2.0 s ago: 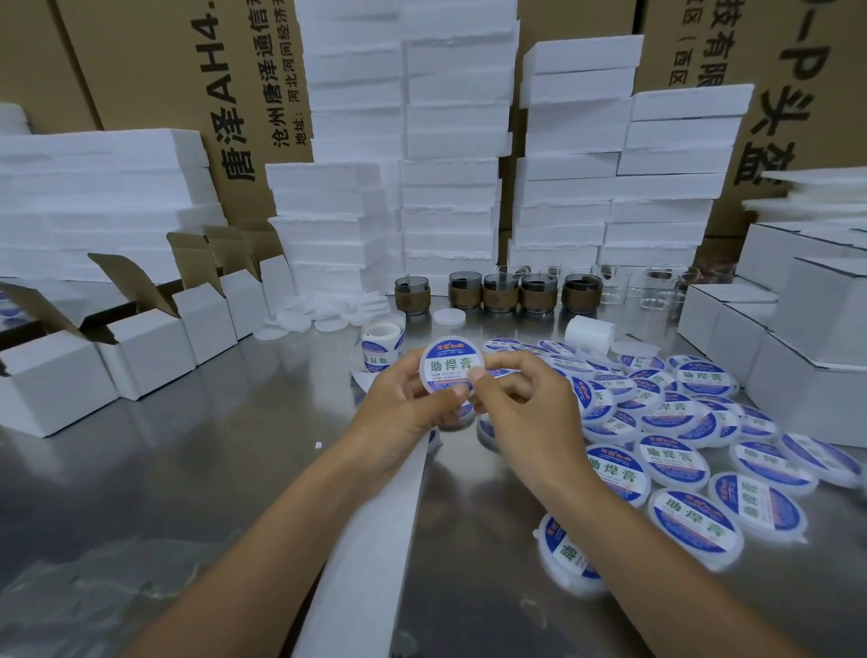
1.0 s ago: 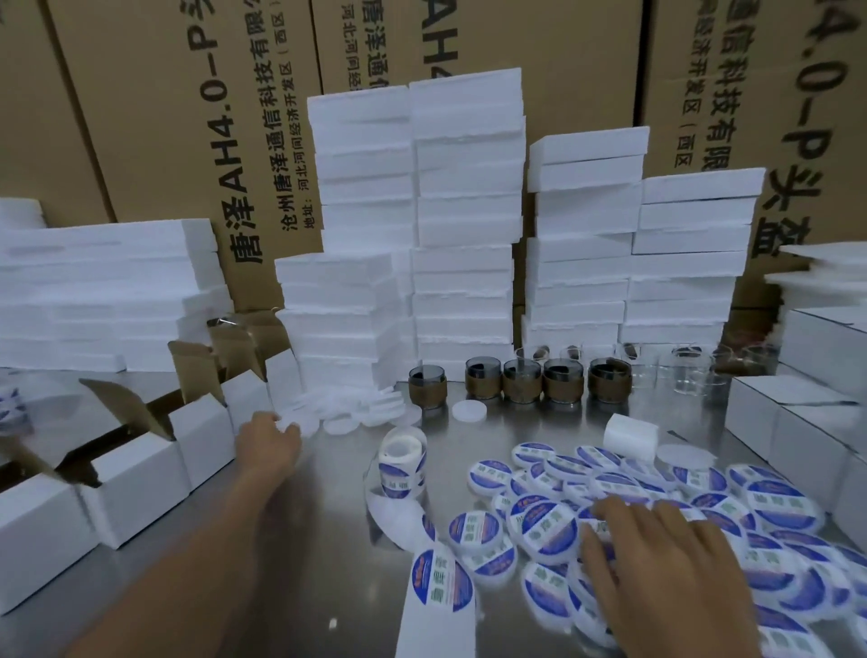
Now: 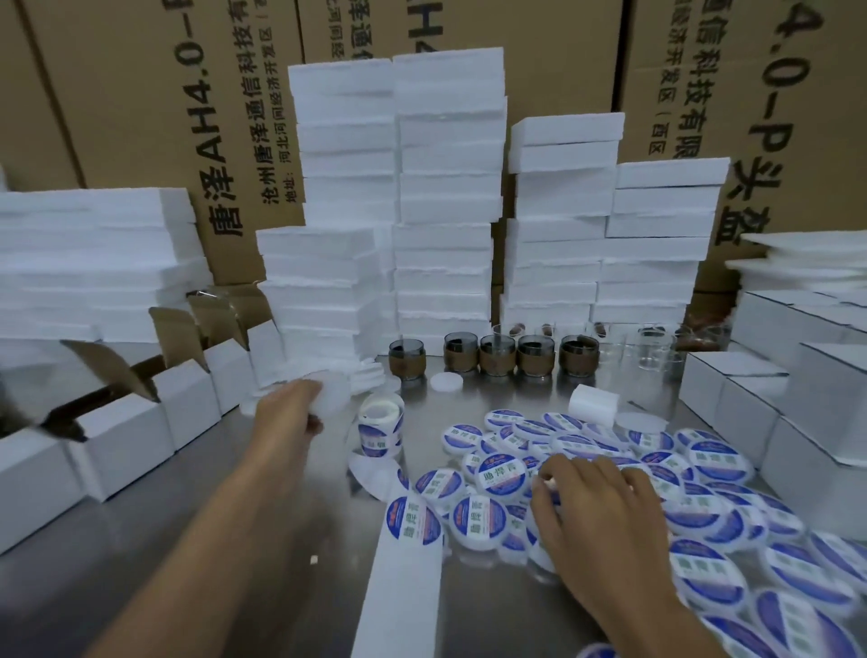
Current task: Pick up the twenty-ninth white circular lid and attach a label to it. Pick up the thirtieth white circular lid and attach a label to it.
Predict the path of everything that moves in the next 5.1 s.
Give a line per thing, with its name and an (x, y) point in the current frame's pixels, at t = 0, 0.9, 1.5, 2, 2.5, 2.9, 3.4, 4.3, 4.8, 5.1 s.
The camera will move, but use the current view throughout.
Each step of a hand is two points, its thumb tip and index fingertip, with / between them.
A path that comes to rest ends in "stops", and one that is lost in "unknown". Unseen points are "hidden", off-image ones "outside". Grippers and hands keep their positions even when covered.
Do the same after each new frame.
white round lid: (327, 393) (380, 485) (412, 512) (418, 507) (421, 510) (424, 528) (414, 513) (395, 485) (405, 475) (431, 489)
white label backing strip: (402, 590) (389, 634) (448, 629) (447, 651) (456, 657) outside outside (451, 619) outside outside
round blue and white label: (412, 521) (413, 510) (468, 483) (463, 503) (465, 510) (468, 510) (460, 514) (492, 468) (495, 439) (458, 471)
left hand: (318, 383)/(326, 386) (377, 472)/(397, 472) (421, 460)/(441, 467) (468, 484)/(472, 475) (472, 490)/(471, 478) (456, 474)/(458, 487) (446, 462)/(450, 480) (443, 465)/(433, 479) (376, 418)/(416, 415) (392, 421)/(458, 424)
right hand: (544, 496)/(554, 491) (440, 519)/(422, 495) (487, 485)/(499, 459) (485, 482)/(480, 461) (475, 489)/(472, 457) (479, 491)/(476, 472) (480, 501)/(470, 496) (521, 468)/(520, 476) (519, 451)/(513, 456) (490, 489)/(473, 478)

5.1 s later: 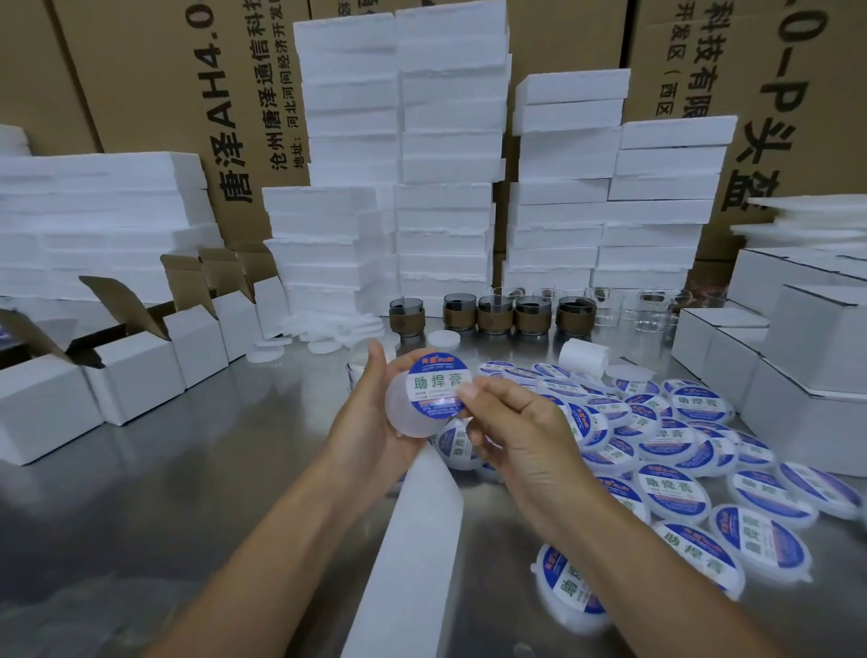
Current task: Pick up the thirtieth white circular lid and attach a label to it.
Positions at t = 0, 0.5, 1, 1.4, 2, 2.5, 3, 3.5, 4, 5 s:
white round lid: (413, 404) (429, 407) (431, 408) (431, 409) (442, 417) (442, 423) (462, 404) (467, 385) (463, 392) (545, 409)
round blue and white label: (438, 385) (433, 404) (432, 407) (431, 409) (442, 417) (443, 423) (462, 404) (467, 384) (463, 391) (545, 407)
left hand: (378, 340)/(442, 350) (390, 347)/(450, 358) (411, 355)/(454, 360) (449, 396)/(457, 362) (458, 395)/(476, 369) (449, 383)/(475, 370) (452, 392)/(463, 382) (465, 399)/(461, 369) (469, 410)/(455, 370) (395, 369)/(405, 357)
right hand: (460, 388)/(448, 386) (445, 403)/(452, 405) (445, 404)/(450, 403) (446, 406)/(451, 408) (453, 402)/(467, 417) (449, 398)/(454, 406) (477, 377)/(472, 392) (469, 390)/(483, 374) (483, 383)/(481, 378) (570, 391)/(573, 372)

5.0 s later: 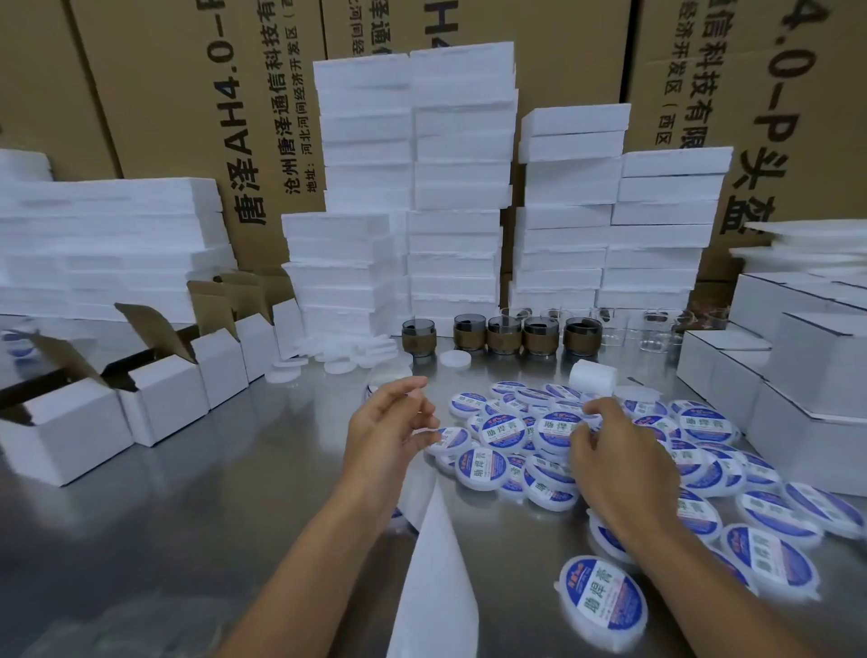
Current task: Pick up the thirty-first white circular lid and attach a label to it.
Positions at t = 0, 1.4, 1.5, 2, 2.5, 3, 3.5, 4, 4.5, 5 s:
white round lid: hidden (344, 361) (342, 348) (379, 390) (383, 414) (391, 412) (388, 416) (406, 420) stops
white label backing strip: (436, 577) (436, 577) (436, 577) (436, 577) (445, 557) (471, 583) (511, 531) (498, 545) (500, 543) (504, 550)
round blue and white label: hidden hidden hidden hidden hidden hidden (464, 436) (456, 452) (461, 459) (458, 461)
left hand: (419, 393)/(428, 382) (353, 353)/(345, 366) (350, 335)/(348, 349) (363, 366)/(382, 348) (346, 367)/(396, 376) (373, 366)/(405, 380) (408, 385)/(415, 386) (446, 413)/(441, 394) (449, 415)/(441, 402) (446, 419)/(436, 404)
right hand: (584, 415)/(585, 395) (542, 416)/(543, 416) (542, 424)/(546, 420) (529, 436)/(526, 425) (434, 470)/(419, 490) (426, 506)/(436, 499) (470, 440)/(458, 445) (461, 444)/(468, 397) (461, 453)/(462, 431) (479, 450)/(469, 447)

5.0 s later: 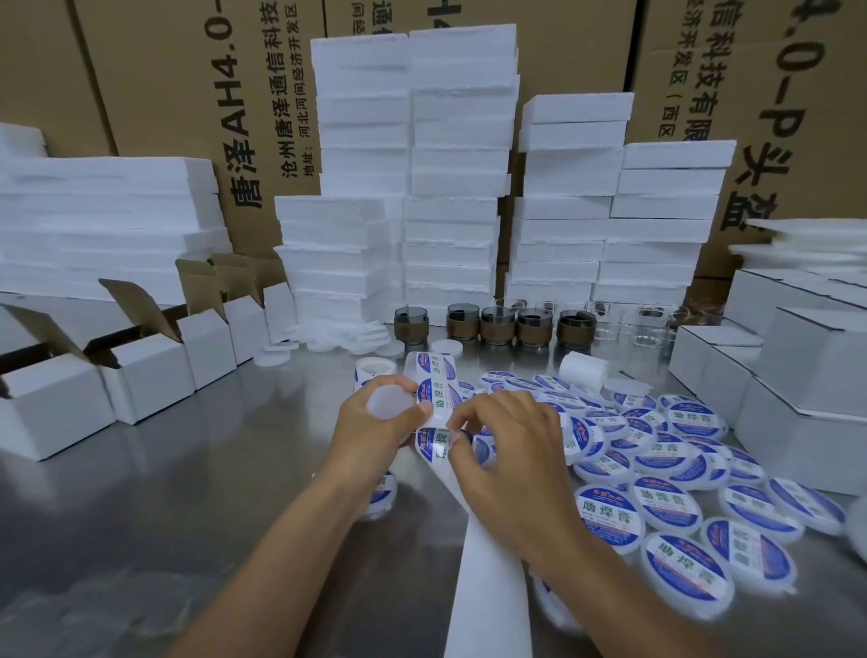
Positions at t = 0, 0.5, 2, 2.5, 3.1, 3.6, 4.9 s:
white round lid: (390, 404) (385, 399) (440, 418) (443, 421) (449, 425) (452, 431) (491, 395)
white label backing strip: (481, 536) (459, 538) (453, 566) stops
round blue and white label: (439, 446) (467, 406) (440, 417) (443, 421) (449, 425) (452, 431) (491, 394)
left hand: (430, 404)/(419, 389) (429, 398)/(412, 383) (413, 361)/(469, 379) (461, 404)/(475, 381) (462, 396)/(487, 380) (463, 400)/(493, 391) (459, 391)/(478, 388)
right hand: (459, 435)/(450, 432) (488, 402)/(486, 405) (450, 410)/(458, 411) (454, 416)/(461, 418) (449, 413)/(486, 407) (467, 401)/(458, 418) (516, 381)/(512, 388)

